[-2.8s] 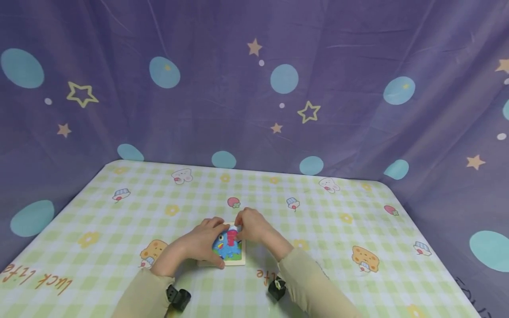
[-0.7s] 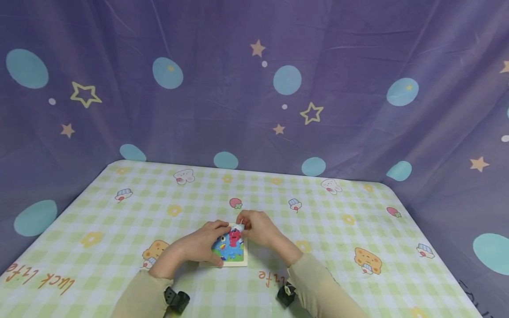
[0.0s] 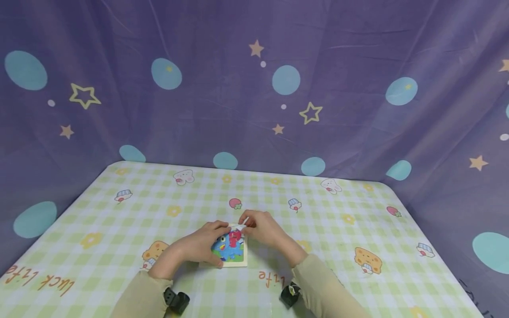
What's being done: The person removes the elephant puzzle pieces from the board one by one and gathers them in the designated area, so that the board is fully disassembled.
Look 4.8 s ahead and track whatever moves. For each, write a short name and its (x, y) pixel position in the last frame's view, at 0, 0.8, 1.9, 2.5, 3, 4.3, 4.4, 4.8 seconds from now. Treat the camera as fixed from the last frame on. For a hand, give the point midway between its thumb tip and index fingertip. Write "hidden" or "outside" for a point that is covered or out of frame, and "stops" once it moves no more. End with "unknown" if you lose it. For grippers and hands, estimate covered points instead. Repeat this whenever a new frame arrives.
pale blue and red corner puzzle piece: (238, 231) (255, 223) (274, 220) stops
right hand: (235, 227) (251, 219) (270, 215) stops

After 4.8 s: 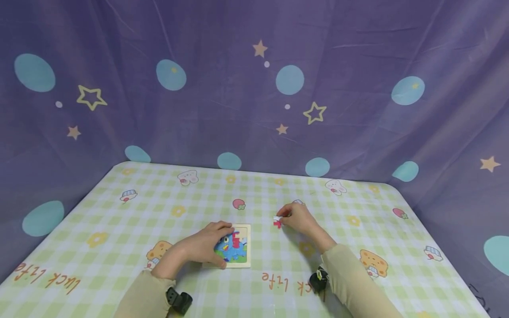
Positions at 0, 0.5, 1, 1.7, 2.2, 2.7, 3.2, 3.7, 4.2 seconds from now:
right hand: (273, 218) (273, 219) (271, 217) (258, 221) (247, 230) (240, 239) (237, 242) (234, 245) (234, 245)

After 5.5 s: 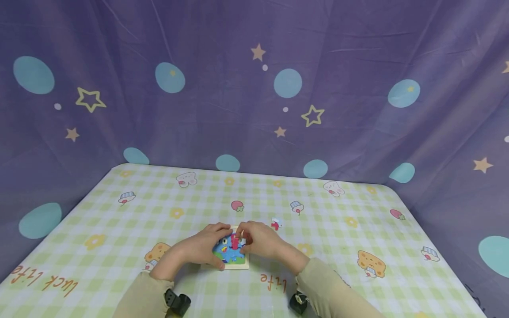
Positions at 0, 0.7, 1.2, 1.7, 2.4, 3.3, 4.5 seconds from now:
red and blue edge puzzle piece: (237, 243) (238, 244) (238, 244) (239, 244) (247, 236) (267, 230) (277, 239)
right hand: (233, 246) (233, 247) (234, 248) (234, 248) (240, 240) (261, 232) (271, 241)

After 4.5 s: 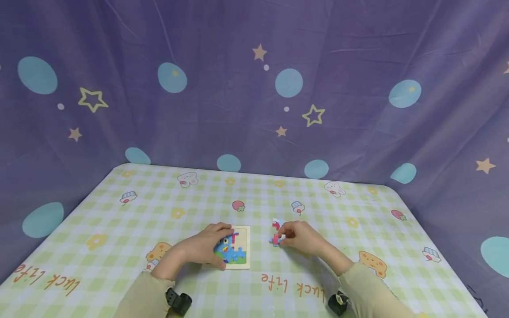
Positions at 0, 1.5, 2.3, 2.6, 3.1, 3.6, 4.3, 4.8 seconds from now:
right hand: (272, 241) (274, 240) (274, 240) (273, 238) (259, 239) (243, 245) (234, 254) (234, 256)

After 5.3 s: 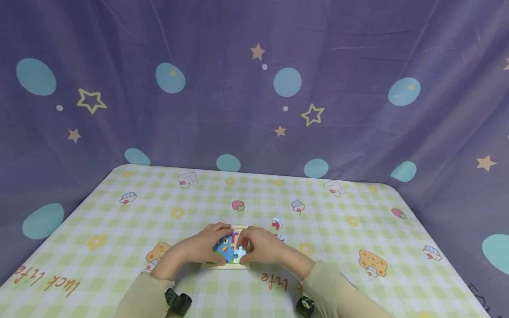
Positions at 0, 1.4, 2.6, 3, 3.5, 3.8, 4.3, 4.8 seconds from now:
blue and green corner puzzle piece: (239, 254) (241, 253) (265, 251) (274, 253) (279, 257) stops
right hand: (233, 255) (236, 249) (260, 247) (267, 248) (272, 254) stops

